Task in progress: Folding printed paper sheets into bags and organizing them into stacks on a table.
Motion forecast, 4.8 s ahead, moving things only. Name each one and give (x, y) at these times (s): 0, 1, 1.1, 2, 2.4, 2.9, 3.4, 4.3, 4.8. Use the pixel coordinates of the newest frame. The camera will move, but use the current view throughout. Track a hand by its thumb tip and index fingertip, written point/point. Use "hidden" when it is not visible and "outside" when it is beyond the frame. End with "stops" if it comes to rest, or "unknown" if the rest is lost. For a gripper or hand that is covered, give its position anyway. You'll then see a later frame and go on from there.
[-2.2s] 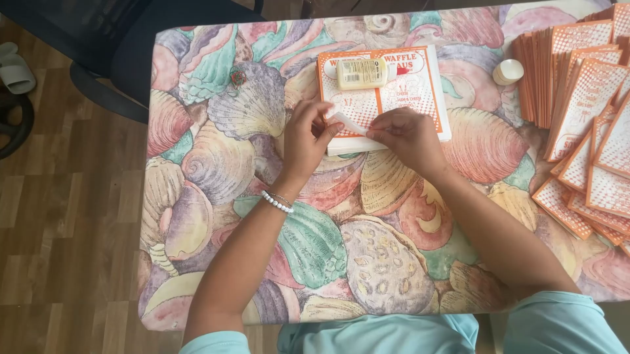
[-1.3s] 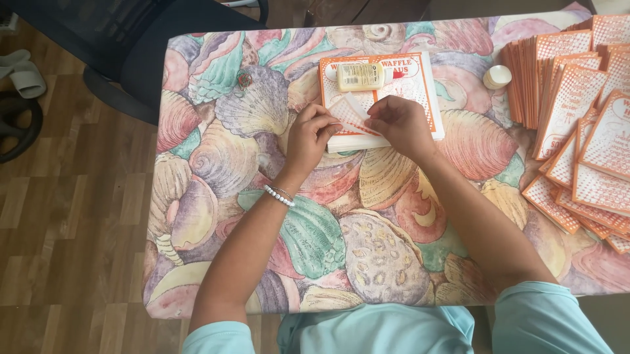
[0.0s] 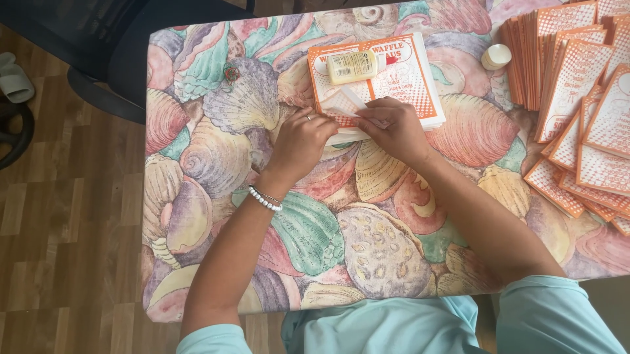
thin bunch of orange-printed white paper sheets: (372, 87) (374, 86) (367, 93) outside (373, 80) (385, 130) (384, 139) (386, 139) (372, 131)
left hand: (337, 130)/(336, 133) (331, 120)/(336, 93) (320, 116)/(335, 112) outside/(285, 25) (305, 69)/(297, 78) (308, 130)/(313, 139) (310, 140)/(276, 126) (322, 150)/(288, 120) (303, 143)/(316, 139)
right hand: (358, 120)/(358, 114) (354, 111)/(353, 95) (356, 85)/(358, 57) (357, 81)/(361, 51) (409, 101)/(423, 74) (422, 138)/(427, 128) (418, 134)/(428, 124) (412, 135)/(427, 125) (413, 138)/(431, 112)

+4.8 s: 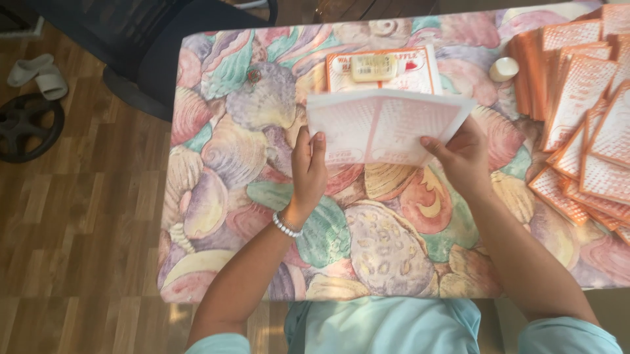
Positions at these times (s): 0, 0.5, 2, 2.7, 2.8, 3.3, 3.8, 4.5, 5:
left hand: (316, 135)/(328, 134) (314, 136)/(323, 143) (320, 137)/(329, 139) (323, 136)/(333, 130) (322, 136)/(331, 130) (324, 132)/(337, 124) (325, 133)/(337, 124) (332, 133)/(341, 130) (326, 135)/(336, 134)
right hand: (419, 136)/(436, 112) (419, 143)/(440, 111) (411, 144)/(420, 133) (410, 143)/(419, 133) (410, 143)/(419, 131) (406, 143)/(412, 134) (402, 146)/(408, 138) (400, 149)/(409, 139) (405, 147)/(412, 136)

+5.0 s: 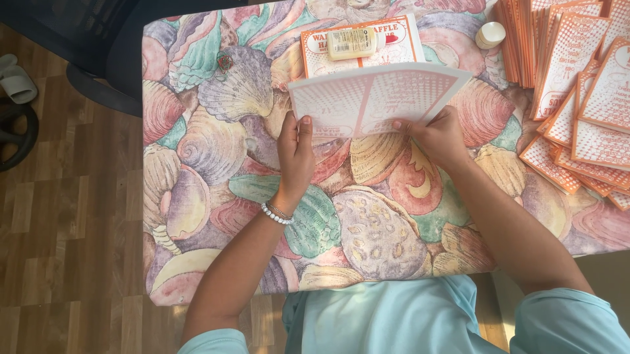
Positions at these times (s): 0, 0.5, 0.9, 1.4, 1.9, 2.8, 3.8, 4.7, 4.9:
thin bunch of orange-printed white paper sheets: (368, 101) (368, 101) (368, 103) (369, 100) (360, 106) (381, 186) stops
left hand: (305, 120)/(315, 118) (305, 121)/(315, 117) (307, 121)/(316, 117) (307, 121)/(313, 110) (307, 125)/(315, 125) (328, 148)/(332, 143) stops
right hand: (391, 126)/(398, 113) (401, 116)/(409, 104) (402, 118)/(411, 106) (427, 86)/(470, 29) (345, 69)/(353, 74) (358, 143)/(355, 141) (359, 143)/(358, 140) (385, 138)/(379, 140) (399, 135)/(389, 139)

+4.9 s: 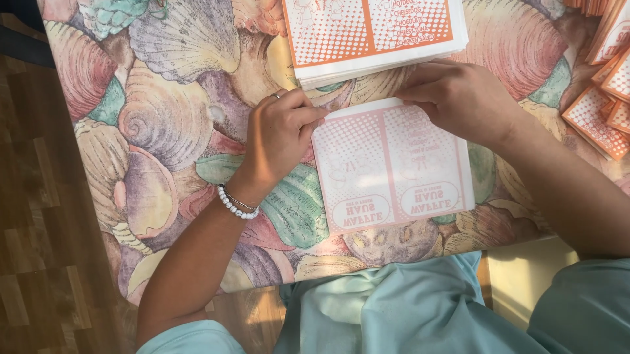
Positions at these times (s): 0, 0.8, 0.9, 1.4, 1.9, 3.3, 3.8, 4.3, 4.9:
thin bunch of orange-printed white paper sheets: (389, 164) (391, 164) (390, 164) (383, 128) (371, 91) (381, 109) (365, 101) (330, 72) (333, 94)
orange-printed white paper sheet: hidden hidden hidden hidden hidden (468, 29) (507, 12) (596, 95) (405, 92)
left hand: (321, 114)/(330, 113) (321, 114)/(328, 112) (321, 114)/(328, 112) (340, 124)/(331, 94) (316, 108)/(314, 121) (312, 116)/(302, 89) (304, 111)/(290, 87) (269, 98)/(261, 78) (278, 109)/(277, 101)
right hand: (414, 95)/(400, 100) (428, 92)/(404, 96) (432, 90)/(404, 97) (451, 50)/(447, 58) (456, 80)/(460, 38) (526, 63)/(541, 30) (569, 31)/(597, 34) outside (399, 31)/(399, 16)

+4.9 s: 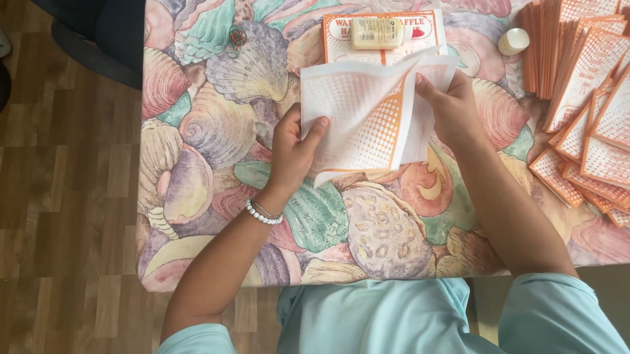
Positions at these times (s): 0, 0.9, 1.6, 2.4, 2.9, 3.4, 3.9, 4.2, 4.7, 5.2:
thin bunch of orange-printed white paper sheets: (362, 116) (393, 114) (394, 112) (393, 114) (391, 106) (391, 105) (384, 108) (381, 110) (380, 111) (384, 121)
left hand: (323, 118)/(321, 115) (325, 119)/(328, 117) (325, 117)/(325, 131) (324, 122)/(332, 124) (321, 123)/(328, 123) (322, 121)/(329, 120) (327, 115)/(325, 129) (328, 119)/(331, 125) (328, 118)/(334, 117) (328, 115)/(326, 128)
right hand: (412, 80)/(413, 72) (429, 124)/(455, 82) (430, 121)/(451, 86) (418, 125)/(431, 113) (421, 120)/(429, 110) (421, 123)/(429, 112) (425, 131)/(422, 119) (423, 134)/(417, 121) (422, 133)/(416, 119) (415, 134)/(424, 116)

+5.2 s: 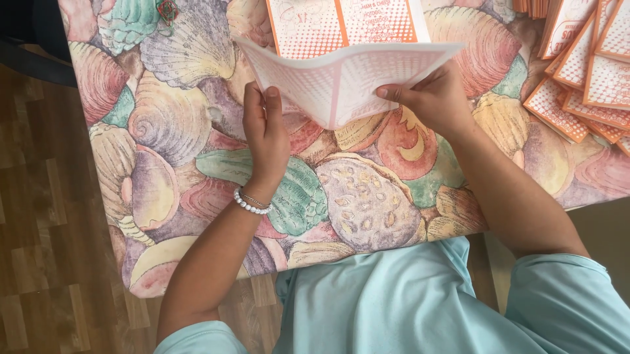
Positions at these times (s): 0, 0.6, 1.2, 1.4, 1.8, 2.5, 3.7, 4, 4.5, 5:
thin bunch of orange-printed white paper sheets: (339, 85) (340, 74) (337, 70) (330, 67) (347, 83) (368, 153) stops
left hand: (270, 90)/(273, 105) (269, 94)/(271, 114) (271, 95)/(280, 101) (270, 97)/(278, 108) (281, 120)/(286, 138) (312, 120)/(312, 103) (304, 117)/(303, 115) stops
right hand: (379, 92)/(388, 69) (385, 85)/(389, 69) (384, 64)/outside (294, 46)/outside (314, 20)/(326, 29) (334, 108)/(334, 107) (333, 107)/(331, 104) (334, 104)/(330, 104) (361, 96)/(356, 99) (384, 91)/(376, 93)

